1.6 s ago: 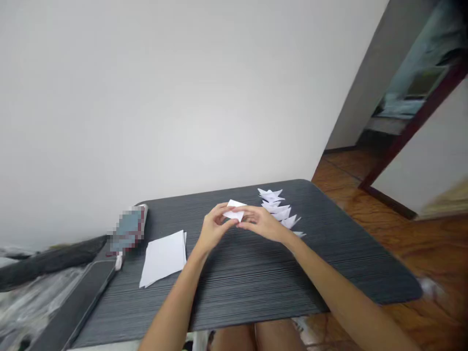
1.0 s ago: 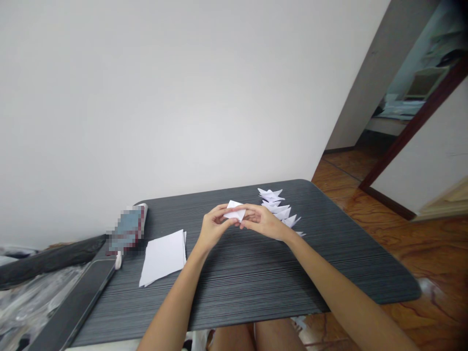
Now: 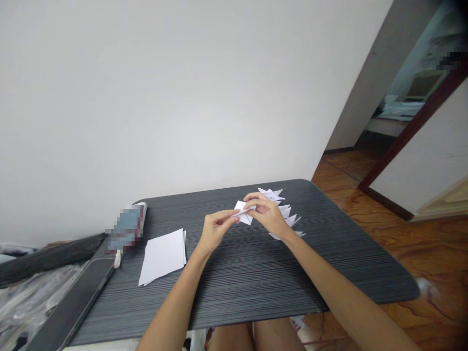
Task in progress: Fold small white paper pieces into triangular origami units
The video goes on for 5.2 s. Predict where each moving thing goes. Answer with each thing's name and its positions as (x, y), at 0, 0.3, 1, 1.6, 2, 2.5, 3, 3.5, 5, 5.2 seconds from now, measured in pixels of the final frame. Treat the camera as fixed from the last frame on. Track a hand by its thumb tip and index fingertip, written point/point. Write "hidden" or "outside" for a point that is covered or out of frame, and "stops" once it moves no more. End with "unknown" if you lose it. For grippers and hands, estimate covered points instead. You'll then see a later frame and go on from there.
left hand: (239, 220)/(241, 212) (237, 219)/(239, 213) (237, 218)/(239, 214) (239, 216)/(239, 210) (238, 216)/(237, 215) (240, 218)/(239, 216) (242, 219)/(241, 214) (242, 219)/(246, 213) (241, 219)/(240, 218) (237, 212)/(231, 204)
right hand: (245, 211)/(243, 211) (246, 218)/(243, 216) (243, 212)/(244, 211) (244, 213)/(243, 208) (243, 216)/(242, 214) (244, 214)/(250, 214) (244, 213)/(248, 211) (245, 212)/(249, 211) (244, 215)/(240, 215) (265, 189)/(259, 189)

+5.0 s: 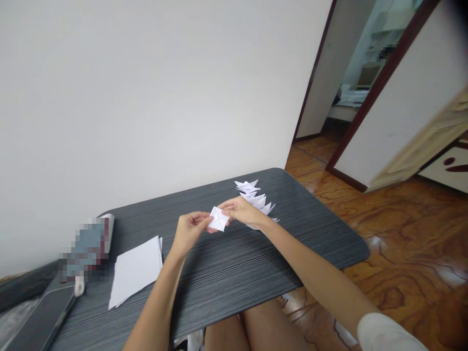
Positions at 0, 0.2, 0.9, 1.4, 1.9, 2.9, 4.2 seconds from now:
folded white paper boat: (219, 219) (211, 211) (219, 217) (212, 211) (213, 217) (216, 217) (218, 220)
left hand: (215, 218)/(214, 217) (209, 213)/(204, 204) (212, 221)/(214, 210) (205, 217)/(210, 216) (208, 218)/(209, 213) (210, 219)/(212, 218) (214, 221)/(215, 224)
right hand: (217, 214)/(214, 215) (236, 184)/(231, 185) (222, 216)/(210, 216) (217, 209)/(209, 215) (215, 216)/(207, 216) (219, 214)/(209, 203) (213, 218)/(215, 219)

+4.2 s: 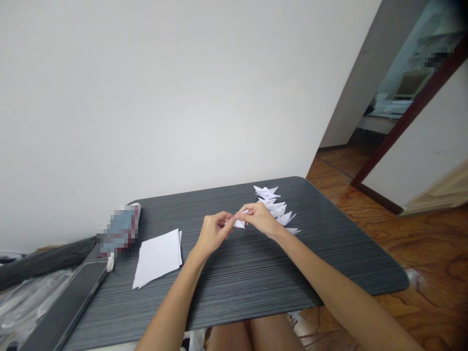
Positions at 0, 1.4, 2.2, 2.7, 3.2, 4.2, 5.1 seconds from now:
folded white paper boat: (240, 220) (234, 209) (231, 212) (234, 214) (233, 214) (236, 217) (235, 220)
left hand: (236, 220)/(236, 224) (238, 223)/(233, 210) (236, 224)/(234, 200) (235, 221)/(236, 202) (234, 216)/(230, 201) (233, 217)/(236, 208) (233, 216)/(234, 216)
right hand: (235, 217)/(236, 218) (234, 218)/(235, 215) (233, 219)/(230, 214) (240, 215)/(232, 212) (238, 215)/(235, 216) (238, 212)/(238, 207) (235, 214)/(234, 216)

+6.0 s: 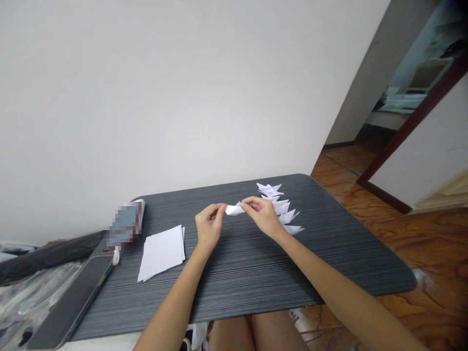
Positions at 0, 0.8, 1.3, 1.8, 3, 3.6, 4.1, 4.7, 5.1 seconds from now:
left hand: (225, 208)/(228, 209) (236, 213)/(237, 210) (234, 211)/(235, 209) (232, 208)/(233, 205) (225, 207)/(226, 201) (227, 209)/(228, 203) (240, 217)/(234, 198) (235, 212)/(232, 201) (236, 211)/(232, 198)
right hand: (241, 205)/(239, 207) (242, 204)/(240, 207) (243, 204)/(241, 206) (246, 202)/(243, 203) (238, 215)/(231, 209) (241, 211)/(233, 210) stops

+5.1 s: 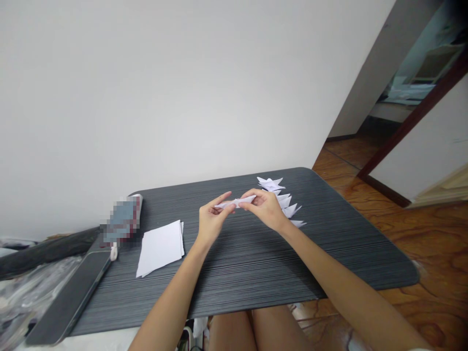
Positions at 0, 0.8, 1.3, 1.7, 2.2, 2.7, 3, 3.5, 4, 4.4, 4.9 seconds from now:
folded white paper boat: (235, 202) (234, 210) (238, 209) (239, 206) (239, 202) (237, 204) (242, 187) (246, 180) stops
left hand: (235, 206)/(231, 192) (238, 213)/(240, 215) (235, 210)/(235, 220) (231, 208)/(235, 213) (227, 206)/(230, 204) (226, 205)/(229, 206) (218, 201)/(217, 192) (225, 206)/(227, 202) (225, 207)/(229, 204) (172, 255)/(179, 231) (152, 267)/(160, 253)
right hand: (239, 205)/(241, 201) (239, 208)/(239, 206) (243, 198)/(239, 204) (242, 205)/(239, 201) (245, 199)/(248, 197) (249, 199)/(247, 208) (258, 181)/(254, 190) (257, 175)/(255, 178) (256, 175)/(254, 176) (258, 173)/(256, 174) (277, 180)/(273, 180)

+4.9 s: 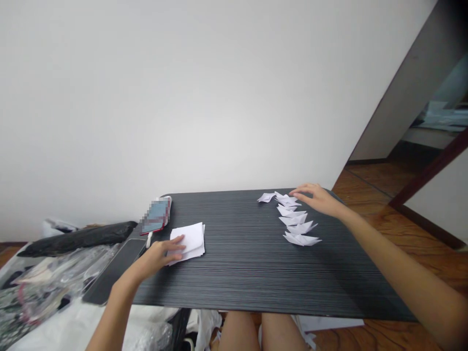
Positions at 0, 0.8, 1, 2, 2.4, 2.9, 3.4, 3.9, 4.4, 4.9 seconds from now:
white paper sheet: (186, 241) (257, 198) (261, 212) (260, 214) (256, 223) (264, 219) (264, 216) (267, 218) (268, 218) (263, 215)
left hand: (182, 255)/(187, 246) (239, 195)/(244, 198) (238, 195)/(255, 212) (244, 200)/(254, 205) (251, 212)/(251, 214) (258, 212)/(257, 210) (256, 209)/(256, 210) (258, 211)/(262, 212) (257, 209)/(259, 214) (251, 206)/(253, 210)
right hand: (294, 195)/(290, 195) (263, 197)/(257, 193) (266, 211)/(258, 210) (266, 220)/(262, 221) (268, 231)/(263, 231) (258, 217)/(260, 214) (261, 206)/(260, 207) (260, 207)/(260, 208) (259, 206)/(259, 204) (258, 208)/(259, 211)

